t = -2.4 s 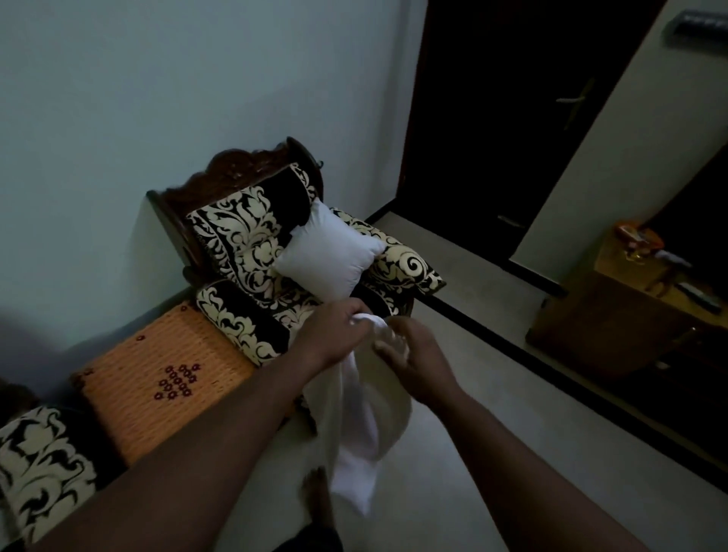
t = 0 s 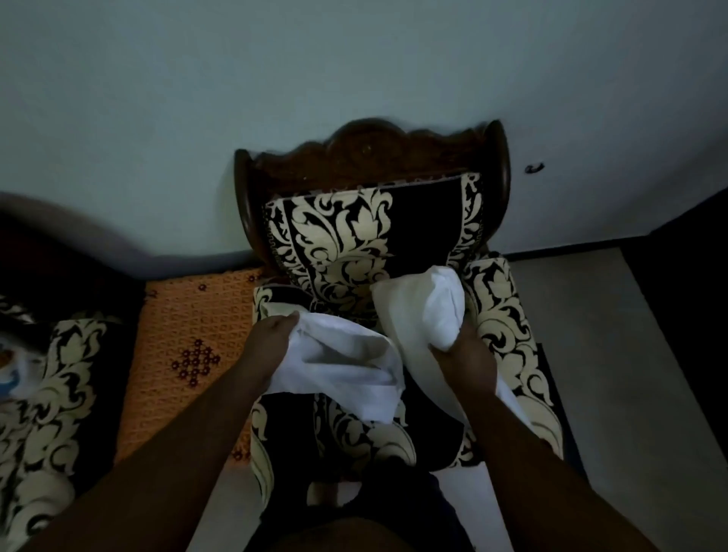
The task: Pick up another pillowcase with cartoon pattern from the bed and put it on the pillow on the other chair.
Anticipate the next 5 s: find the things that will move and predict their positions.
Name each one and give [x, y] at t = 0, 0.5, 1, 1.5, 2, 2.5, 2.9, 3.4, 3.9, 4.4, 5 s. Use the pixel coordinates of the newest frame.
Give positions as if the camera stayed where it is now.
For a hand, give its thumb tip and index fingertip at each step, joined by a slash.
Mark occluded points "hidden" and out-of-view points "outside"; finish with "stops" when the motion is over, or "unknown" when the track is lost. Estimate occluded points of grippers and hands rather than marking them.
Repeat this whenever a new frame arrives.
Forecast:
pillowcase with dark blue elephant and 'Happy World' print: [339, 364] [305, 376] [372, 482] [391, 486] [304, 462] [267, 451] [284, 442] [383, 347] [375, 441] [386, 371] [366, 373]
white square pillow: [430, 330] [441, 439] [493, 539] outside [446, 478] [442, 433] [387, 527] [476, 486] [469, 468] [458, 460] [443, 416]
left hand: [296, 313]/[301, 321] [280, 321]/[288, 316] [440, 432]/[446, 400] [427, 430]/[413, 405] [394, 383]/[393, 380] [312, 315]/[324, 305] [428, 419]/[432, 409] [380, 417]/[356, 373] [437, 394]/[396, 328] [504, 444]/[564, 424] [421, 468]/[336, 357]
right hand: [431, 333]/[448, 320] [462, 474]/[484, 444] [453, 499]/[460, 429] [440, 495]/[443, 423] [470, 534]/[564, 448] [450, 521]/[540, 428] [379, 520]/[388, 470] [515, 459]/[615, 470] [487, 460]/[542, 420] [436, 453]/[482, 411] [411, 464]/[449, 415]

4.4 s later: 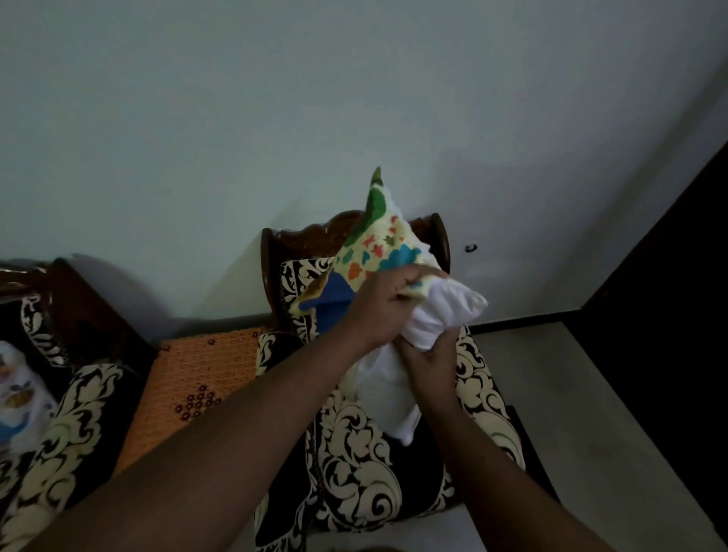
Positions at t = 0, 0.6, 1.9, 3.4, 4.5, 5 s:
pillowcase with dark blue elephant and 'Happy World' print: [366, 259] [357, 291] [389, 350] [277, 382] [184, 387] [187, 390]
white square pillow: [409, 347] [399, 320] [381, 306] [243, 366] hidden hidden
left hand: [418, 290]/[439, 276] [386, 334]/[340, 294] [342, 314]/[343, 329] [187, 409]/[171, 403] [161, 319]/[156, 335] [158, 346]/[128, 363]
right hand: [395, 333]/[418, 314] [382, 344]/[402, 318] [391, 345]/[391, 350] [280, 368]/[254, 340] [238, 374]/[242, 376] [245, 330]/[259, 349]

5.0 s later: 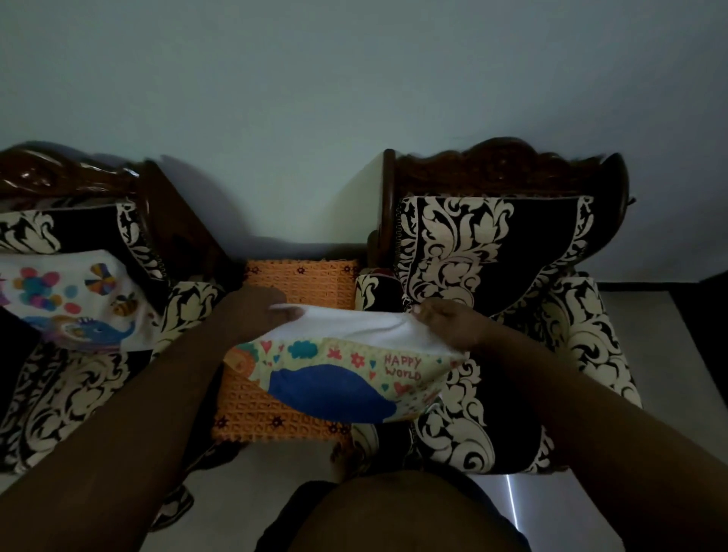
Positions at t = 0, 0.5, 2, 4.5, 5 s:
pillowcase with dark blue elephant and 'Happy World' print: [341, 366] [353, 364] [385, 322] [491, 281] [504, 287]
left hand: [304, 307]/[267, 320] [298, 326]/[281, 338] [292, 271]/[284, 275] [410, 243]/[409, 242] [462, 274]/[434, 271]
right hand: [412, 305]/[418, 326] [419, 306]/[451, 322] [500, 268]/[503, 265] [570, 246]/[568, 241] [558, 268]/[566, 266]

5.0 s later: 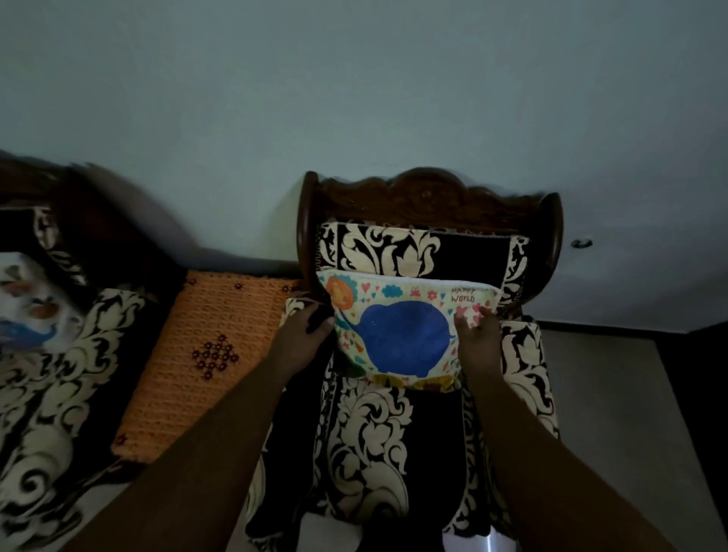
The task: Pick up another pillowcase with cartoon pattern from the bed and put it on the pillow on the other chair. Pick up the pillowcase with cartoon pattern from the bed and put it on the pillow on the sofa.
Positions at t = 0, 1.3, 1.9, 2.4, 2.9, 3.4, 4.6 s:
pillowcase with dark blue elephant and 'Happy World' print: [404, 330] outside stops

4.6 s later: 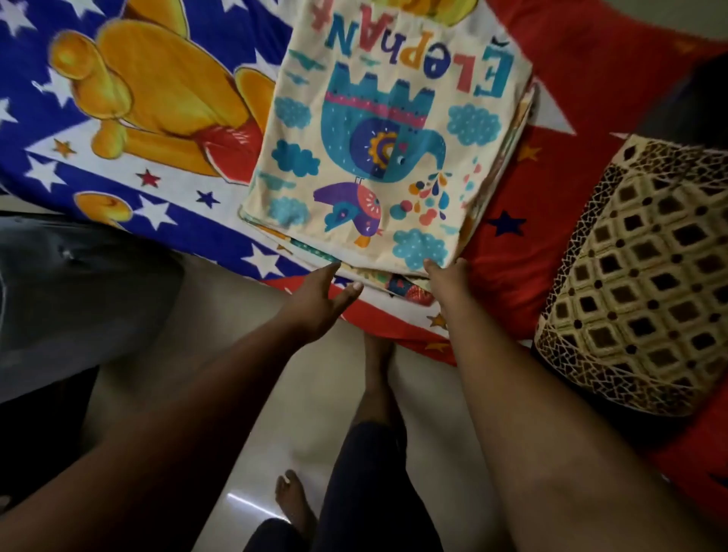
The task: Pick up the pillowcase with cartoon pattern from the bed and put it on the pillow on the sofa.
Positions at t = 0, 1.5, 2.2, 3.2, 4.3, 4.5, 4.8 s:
pillowcase with dark blue elephant and 'Happy World' print: [381, 137] outside outside outside outside outside outside
left hand: [360, 283]/[336, 259] outside outside outside outside outside outside
right hand: [425, 261]/[449, 263] outside outside outside outside outside outside

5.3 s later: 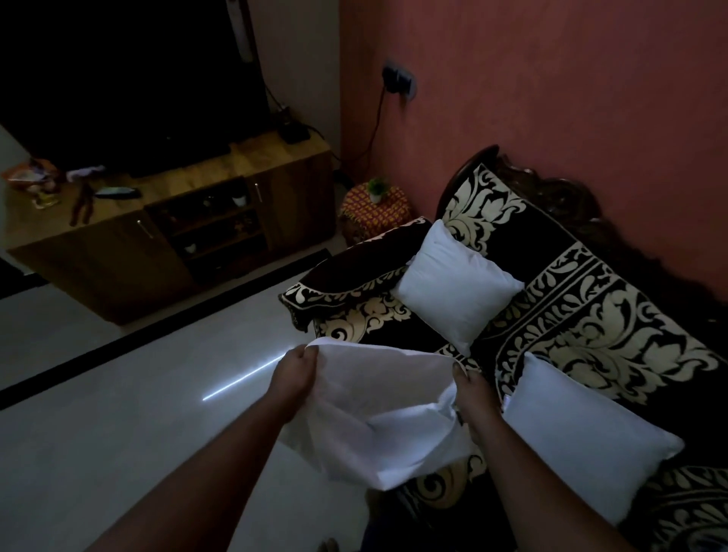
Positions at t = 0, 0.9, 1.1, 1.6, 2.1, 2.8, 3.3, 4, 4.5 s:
pillowcase with dark blue elephant and 'Happy World' print: [381, 410] [391, 305] [390, 298] [370, 305] [320, 301] [244, 317] [269, 302] [342, 223] [378, 199]
white square pillow with small tag: [457, 286] [457, 286] [455, 283] [448, 315] [423, 306] [338, 326] [360, 360] [361, 360] [348, 322]
left hand: [310, 345]/[323, 356] [366, 283]/[361, 293] [367, 275]/[358, 289] [344, 270]/[337, 286] [299, 255]/[297, 271] [247, 241]/[252, 261] [306, 241]/[303, 252] [356, 297]/[328, 270] [321, 220]/[328, 229]
right hand: [454, 366]/[452, 383] [451, 277]/[469, 252] [439, 288]/[468, 255] [447, 305]/[446, 294] [409, 306]/[433, 267] [340, 357]/[367, 324] [329, 350]/[314, 279] [344, 283]/[377, 248] [379, 290]/[425, 255]

